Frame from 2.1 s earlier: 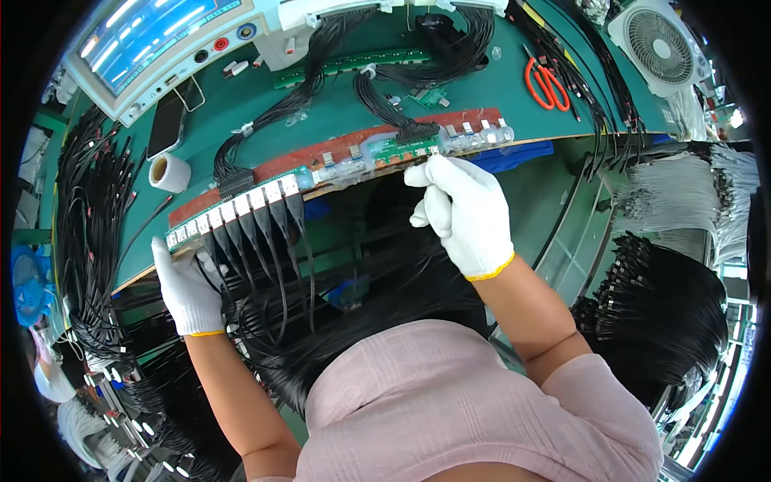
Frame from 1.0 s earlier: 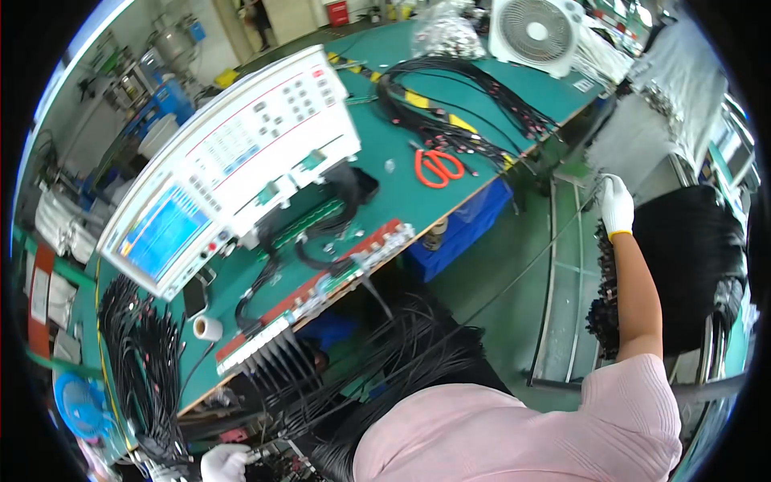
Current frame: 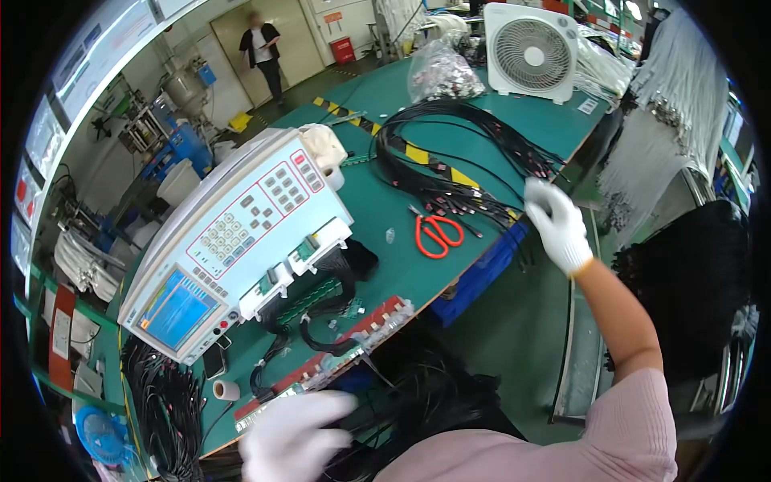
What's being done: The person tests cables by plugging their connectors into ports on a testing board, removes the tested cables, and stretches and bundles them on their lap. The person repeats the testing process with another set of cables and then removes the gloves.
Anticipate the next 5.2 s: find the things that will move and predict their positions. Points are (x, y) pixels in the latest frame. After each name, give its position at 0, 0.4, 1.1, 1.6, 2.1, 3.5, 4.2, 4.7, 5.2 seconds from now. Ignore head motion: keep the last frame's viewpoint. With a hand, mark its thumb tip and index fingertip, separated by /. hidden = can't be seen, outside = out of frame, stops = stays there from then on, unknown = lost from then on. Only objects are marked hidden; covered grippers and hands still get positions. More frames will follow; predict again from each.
bundle of black cables: (379, 416) (336, 460) (367, 456) (348, 465) (385, 478) (342, 436) (325, 437) (323, 445) (337, 435)
left hand: (321, 425)/(329, 401) (270, 441)/(293, 437) (310, 433)/(325, 443) (249, 479)/outside outside (280, 457)/(284, 446) (273, 460)/(274, 439) (268, 465)/(274, 451) (298, 480)/(297, 477)
right hand: (530, 209)/(532, 189) (372, 378)/(362, 389) (419, 361)/(431, 333) (360, 478)/(352, 463) (492, 339)/(493, 339) (357, 431)/(353, 407) (320, 439)/(310, 433) (327, 431)/(319, 430) (359, 434)/(335, 407)

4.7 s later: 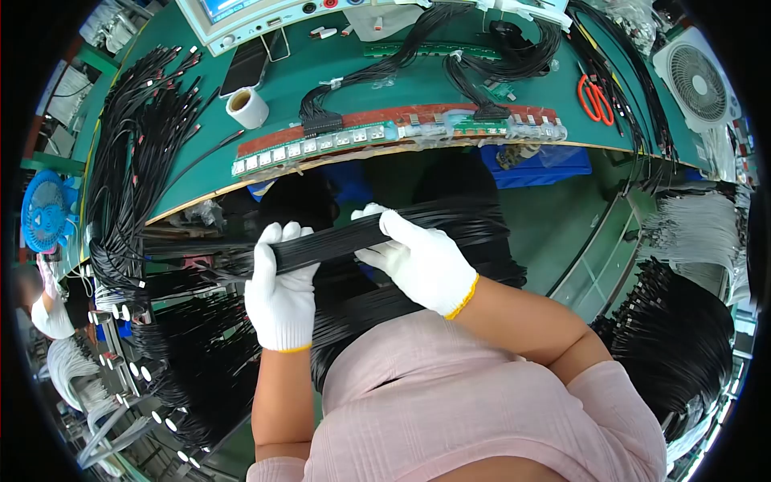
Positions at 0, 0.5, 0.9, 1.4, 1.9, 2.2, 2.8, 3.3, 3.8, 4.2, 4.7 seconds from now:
bundle of black cables: (337, 242) (340, 238) (340, 238) (340, 239) (298, 169) outside (158, 93) stops
white gloves with yellow cuffs: hidden hidden hidden hidden hidden hidden (302, 380) (198, 407) (361, 377) (349, 380) (403, 407)
left hand: (256, 247)/(275, 226) (266, 285)/(261, 279) (248, 258)/(240, 234) (274, 275)/(251, 240) (110, 237)/(99, 215) unknown
right hand: (390, 217)/(369, 213) (403, 245)/(395, 193) (393, 273)/(371, 209) (425, 237)/(416, 217) (482, 222)/(482, 208) (173, 186)/(199, 185) (336, 362)/(334, 345) (326, 417)/(302, 376) (412, 393)/(434, 365) (436, 398)/(379, 367) (502, 435)/(402, 418)

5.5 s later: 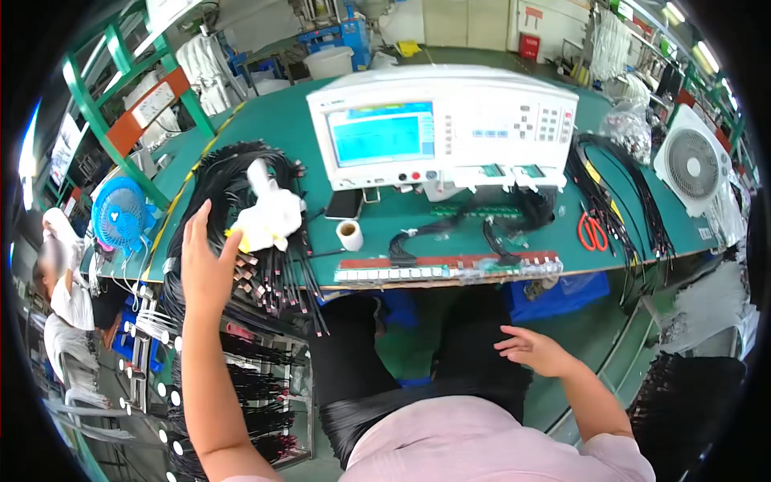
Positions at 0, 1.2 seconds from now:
white gloves with yellow cuffs: (267, 214) (334, 291)
left hand: (237, 240)/(215, 215) outside/(200, 431)
right hand: (512, 354)/(505, 332) (604, 338)/(627, 295)

